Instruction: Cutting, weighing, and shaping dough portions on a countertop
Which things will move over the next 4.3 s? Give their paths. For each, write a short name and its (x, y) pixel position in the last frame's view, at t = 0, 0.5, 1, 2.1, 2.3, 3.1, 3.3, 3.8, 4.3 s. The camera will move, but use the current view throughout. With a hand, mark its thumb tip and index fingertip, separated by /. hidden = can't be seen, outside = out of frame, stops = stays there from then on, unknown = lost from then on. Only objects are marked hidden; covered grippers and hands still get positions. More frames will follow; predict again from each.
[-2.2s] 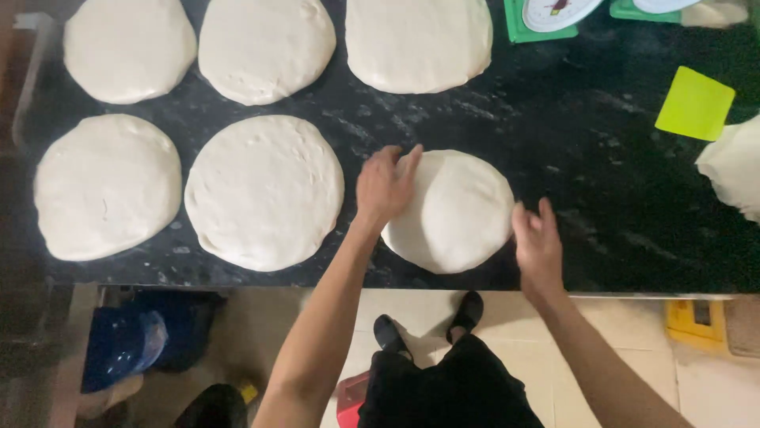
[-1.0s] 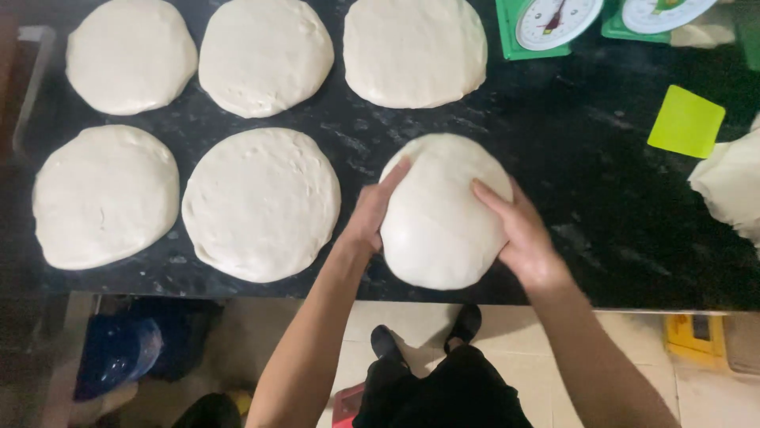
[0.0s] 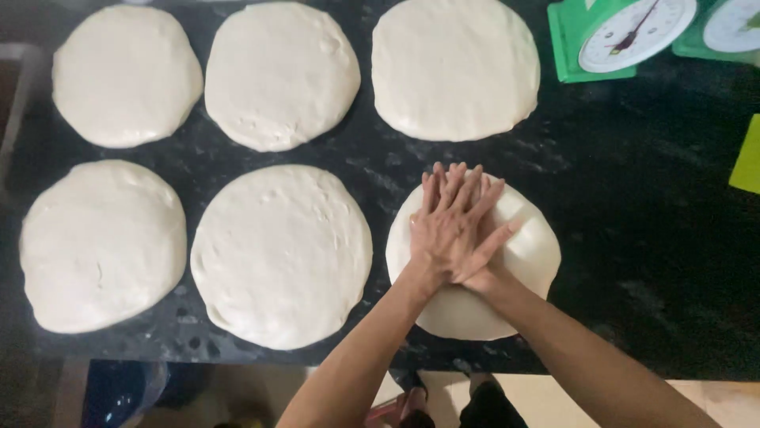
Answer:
round white dough portion: (474, 256) (480, 262) (490, 257) (474, 244) (470, 250) (500, 264) (501, 275) (470, 253) (474, 260)
left hand: (512, 233)/(500, 185) (573, 290)/(566, 229) (502, 211)/(481, 173) (434, 238)/(416, 200) (435, 273)/(413, 230) (517, 294)/(486, 253) (548, 270)/(514, 215) (521, 249)/(537, 196) (480, 246)/(491, 197)
right hand: (444, 211)/(442, 175) (510, 262)/(507, 219) (483, 223)/(487, 170) (417, 185)/(424, 152) (408, 228)/(416, 185) (490, 226)/(483, 190) (482, 236)/(486, 190) (460, 195)/(479, 164) (465, 220)/(484, 189)

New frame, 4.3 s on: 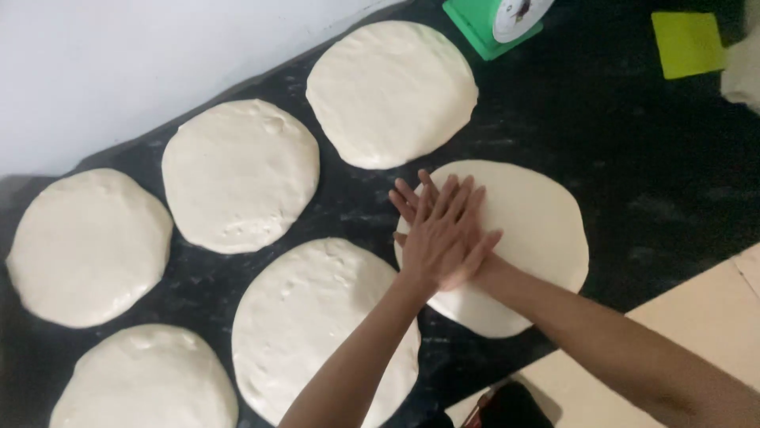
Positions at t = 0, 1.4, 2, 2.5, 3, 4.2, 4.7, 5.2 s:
round white dough portion: (492, 246) (479, 216) (496, 226) (492, 242) (499, 230) (482, 211) (473, 202) (480, 210)
left hand: (498, 235)/(481, 186) (562, 143)/(561, 115) (572, 209)/(562, 165) (529, 251)/(496, 208) (474, 231)/(441, 204) (450, 179)/(416, 164) (426, 195)/(394, 177) (449, 238)/(409, 223)
right hand: (461, 214)/(463, 179) (518, 183)/(525, 140) (522, 220)/(526, 174) (508, 242)/(509, 196) (468, 239)/(450, 200) (451, 182)/(422, 155) (418, 185)/(386, 169) (419, 214)/(397, 186)

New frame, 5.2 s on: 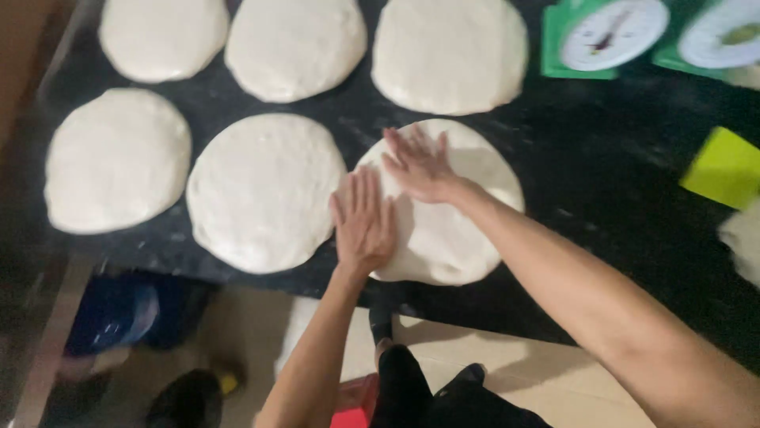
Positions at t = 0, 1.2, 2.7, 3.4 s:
round white dough portion: (436, 202) (454, 238) (435, 200) (427, 188)
left hand: (392, 204)/(370, 171) (491, 305)/(471, 263) (428, 135)/(440, 98) (394, 177)/(391, 140)
right hand: (384, 169)/(385, 138) (477, 272)/(480, 229) (454, 132)/(484, 116) (397, 106)/(418, 80)

